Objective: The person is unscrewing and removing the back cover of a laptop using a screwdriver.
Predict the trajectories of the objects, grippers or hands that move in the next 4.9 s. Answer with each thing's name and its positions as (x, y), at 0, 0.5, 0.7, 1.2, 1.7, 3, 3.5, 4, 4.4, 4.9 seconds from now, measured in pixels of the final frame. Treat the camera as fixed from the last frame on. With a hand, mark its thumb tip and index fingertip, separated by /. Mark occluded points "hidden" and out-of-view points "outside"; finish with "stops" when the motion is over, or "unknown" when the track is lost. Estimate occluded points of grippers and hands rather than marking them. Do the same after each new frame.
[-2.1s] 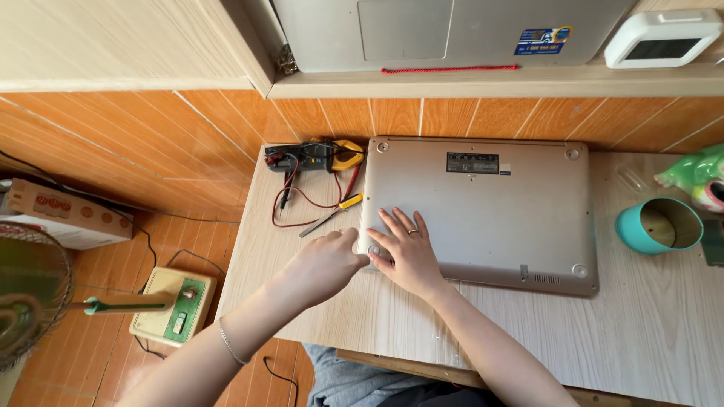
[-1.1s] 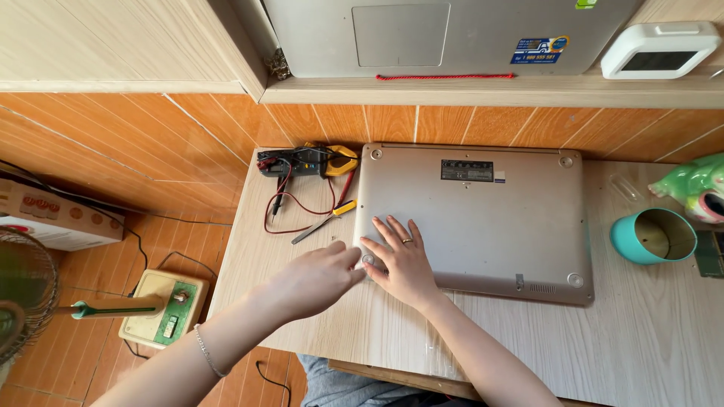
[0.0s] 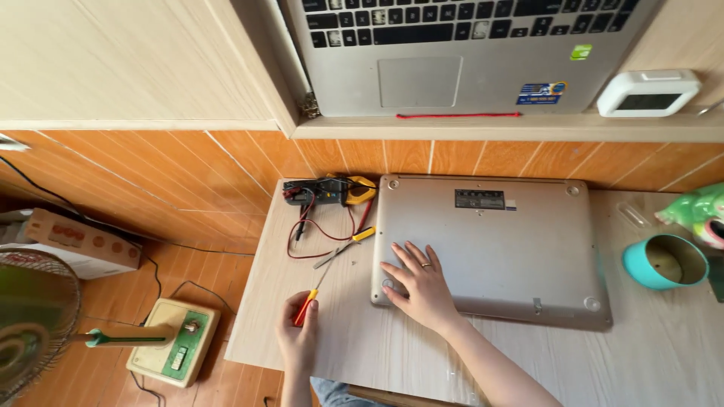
red and yellow handled screwdriver: (313, 294) (320, 298) (320, 297) (319, 298) (317, 296) (540, 312) (552, 317) (557, 318) (556, 318) (548, 314)
left hand: (313, 302)/(309, 295) (315, 300)/(319, 301) (316, 299)/(319, 300) (315, 300)/(318, 300) (313, 301)/(316, 301) (531, 301)/(530, 306) (547, 311)/(541, 313) (553, 313)/(545, 313) (553, 314)/(544, 312) (545, 309)/(537, 309)
right hand: (385, 289)/(383, 266) (385, 289)/(383, 267) (385, 290)/(383, 268) (385, 294)/(384, 269) (453, 330)/(457, 279) (609, 314)/(605, 303) (607, 322)/(595, 298) (607, 337)/(591, 299) (601, 335)/(593, 292) (594, 333)/(591, 289)

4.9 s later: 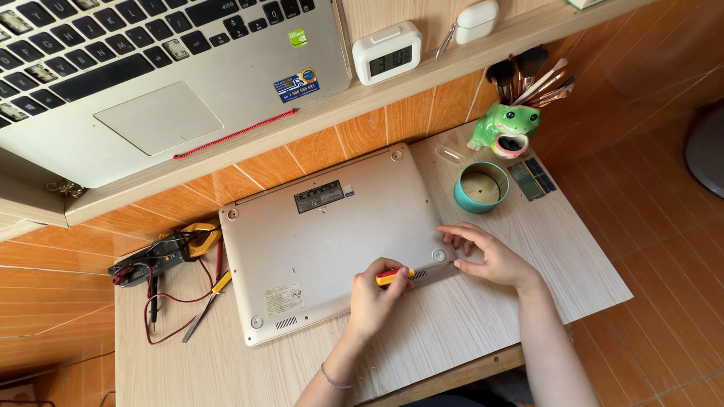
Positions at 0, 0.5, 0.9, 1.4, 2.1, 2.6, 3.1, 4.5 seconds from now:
red and yellow handled screwdriver: (412, 272) (397, 269) (388, 273) (388, 263) hidden hidden hidden hidden
left hand: (406, 271)/(404, 272) (388, 266)/(390, 269) (377, 269)/(380, 272) (376, 270)/(375, 265) (462, 267)/(443, 272) (467, 262)/(454, 264) (478, 278)/(476, 277) (472, 267)/(470, 263)
right hand: (456, 267)/(439, 231) (457, 270)/(433, 246) (454, 275)/(436, 256) (418, 210)/(409, 200) (405, 222)/(398, 199) stops

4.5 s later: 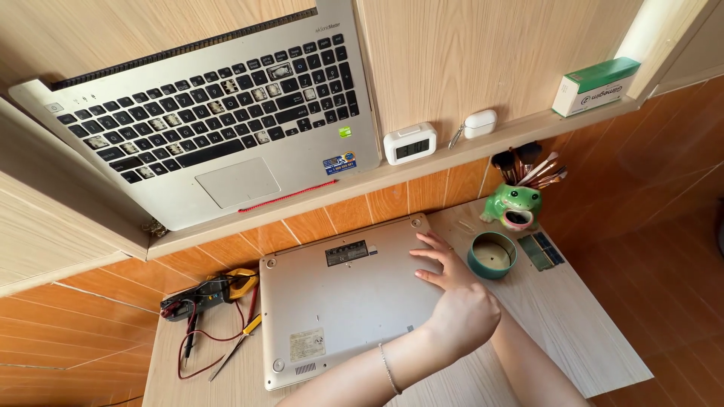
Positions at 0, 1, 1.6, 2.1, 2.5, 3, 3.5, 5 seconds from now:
left hand: (474, 316)/(473, 313) (478, 318)/(479, 313) (476, 310)/(472, 305) (475, 311)/(473, 308) (477, 313)/(475, 312) (481, 316)/(484, 309) (477, 312)/(481, 305) (491, 327)/(489, 325)

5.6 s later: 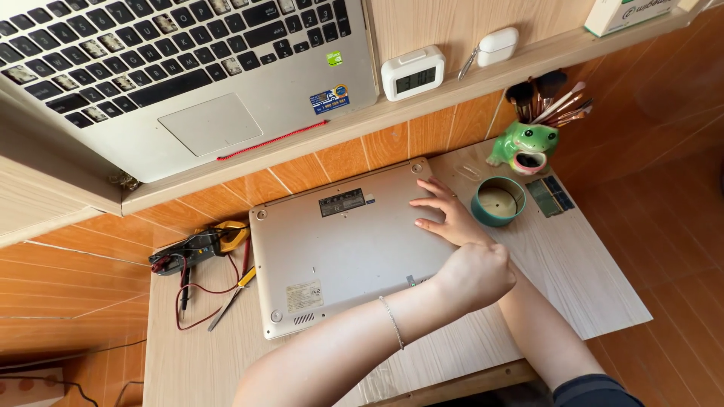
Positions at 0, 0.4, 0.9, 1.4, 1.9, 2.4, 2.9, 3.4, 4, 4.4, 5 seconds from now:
red and yellow handled screwdriver: hidden hidden hidden hidden hidden (244, 360) (287, 338) (295, 336) (296, 335) (246, 339) (252, 338)
left hand: (486, 277)/(482, 281) (487, 272)/(484, 276) (486, 268)/(485, 271) (486, 271)/(485, 272) (453, 297)/(444, 298) (258, 363)/(251, 355) (284, 354)/(277, 342) (291, 353)/(284, 344) (294, 350)/(286, 341) (247, 350)/(240, 340) (250, 338)/(242, 346)
right hand: (417, 226)/(411, 207) (416, 226)/(411, 207) (417, 227)/(412, 208) (419, 226)/(413, 207) (419, 225)/(413, 207) (429, 232)/(427, 211) (464, 291)/(468, 263) (458, 291)/(468, 261) (408, 289)/(415, 256) (310, 323)/(292, 295) (312, 322)/(291, 299)

